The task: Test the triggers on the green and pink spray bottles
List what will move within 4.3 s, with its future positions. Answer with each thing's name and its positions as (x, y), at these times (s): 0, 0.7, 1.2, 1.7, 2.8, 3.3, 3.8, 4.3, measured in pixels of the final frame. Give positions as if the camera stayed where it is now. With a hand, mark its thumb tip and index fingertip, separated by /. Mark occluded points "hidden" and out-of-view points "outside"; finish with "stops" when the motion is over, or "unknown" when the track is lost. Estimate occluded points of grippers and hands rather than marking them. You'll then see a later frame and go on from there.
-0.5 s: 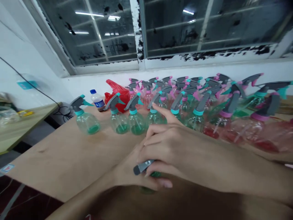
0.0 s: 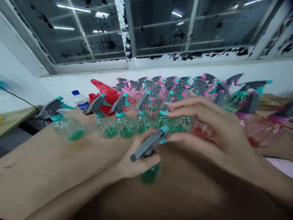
right hand: (171, 139)/(168, 121) (174, 165)/(168, 152) (176, 164)/(169, 154) stops

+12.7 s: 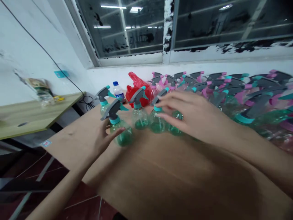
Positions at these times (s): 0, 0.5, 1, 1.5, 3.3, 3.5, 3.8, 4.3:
green spray bottle with grey and teal trigger: (118, 125) (119, 116) (120, 113) (121, 111) (135, 106) stops
green spray bottle with grey and teal trigger: (139, 111) (139, 111) (139, 112) (134, 118) (202, 154) (201, 154) (200, 154) (198, 153)
left hand: (125, 127)/(121, 122) (124, 116)/(120, 115) (124, 113)/(120, 111) (125, 113)/(121, 109) (222, 156)/(239, 141) (219, 155)/(245, 138) (215, 154)/(240, 134) (219, 153)/(237, 137)
right hand: (163, 116)/(157, 108) (133, 105)/(133, 99) (135, 103)/(132, 101) (131, 111)/(125, 108) (292, 155)/(278, 131) (257, 152)/(249, 141) (217, 167)/(211, 152) (215, 170)/(208, 151)

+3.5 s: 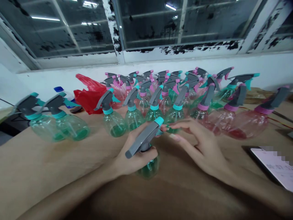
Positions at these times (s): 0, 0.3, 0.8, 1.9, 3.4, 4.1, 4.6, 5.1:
left hand: (153, 148)/(166, 128) (151, 148)/(165, 126) (152, 146)/(163, 129) (152, 146)/(158, 138) (152, 148)/(163, 131) (152, 147)/(156, 139) (150, 145)/(159, 133) (152, 145)/(162, 129)
right hand: (174, 137)/(171, 130) (166, 156)/(162, 144) (166, 159)/(161, 143) stops

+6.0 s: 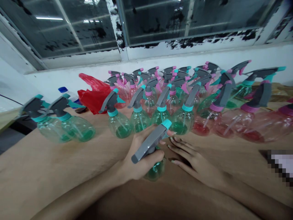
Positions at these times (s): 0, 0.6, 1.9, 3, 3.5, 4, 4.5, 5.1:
left hand: (161, 152)/(175, 136) (160, 151)/(169, 144) (165, 145)/(172, 131) (165, 147)/(165, 142) (165, 144)/(171, 130) (165, 145)/(171, 129) (165, 148)/(173, 134) (163, 150)/(169, 141)

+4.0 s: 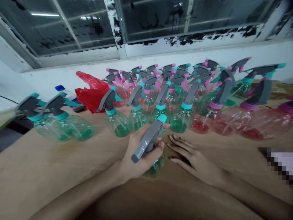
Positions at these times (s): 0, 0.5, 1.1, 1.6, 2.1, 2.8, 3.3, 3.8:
green spray bottle with grey and teal trigger: (151, 150) (151, 152) (152, 153) (151, 151) (150, 155) (98, 163) (90, 138) (85, 124)
left hand: (164, 143)/(170, 128) (164, 146)/(172, 132) (162, 148)/(168, 140) (161, 143)/(169, 127) (167, 153)/(162, 133) (110, 160)/(106, 144) unknown
right hand: (175, 160)/(168, 144) (175, 161)/(167, 144) (175, 161)/(167, 144) (175, 161)/(168, 145) (175, 161)/(168, 146) (153, 153)/(150, 143) (98, 123)/(96, 102) (105, 112)/(107, 108)

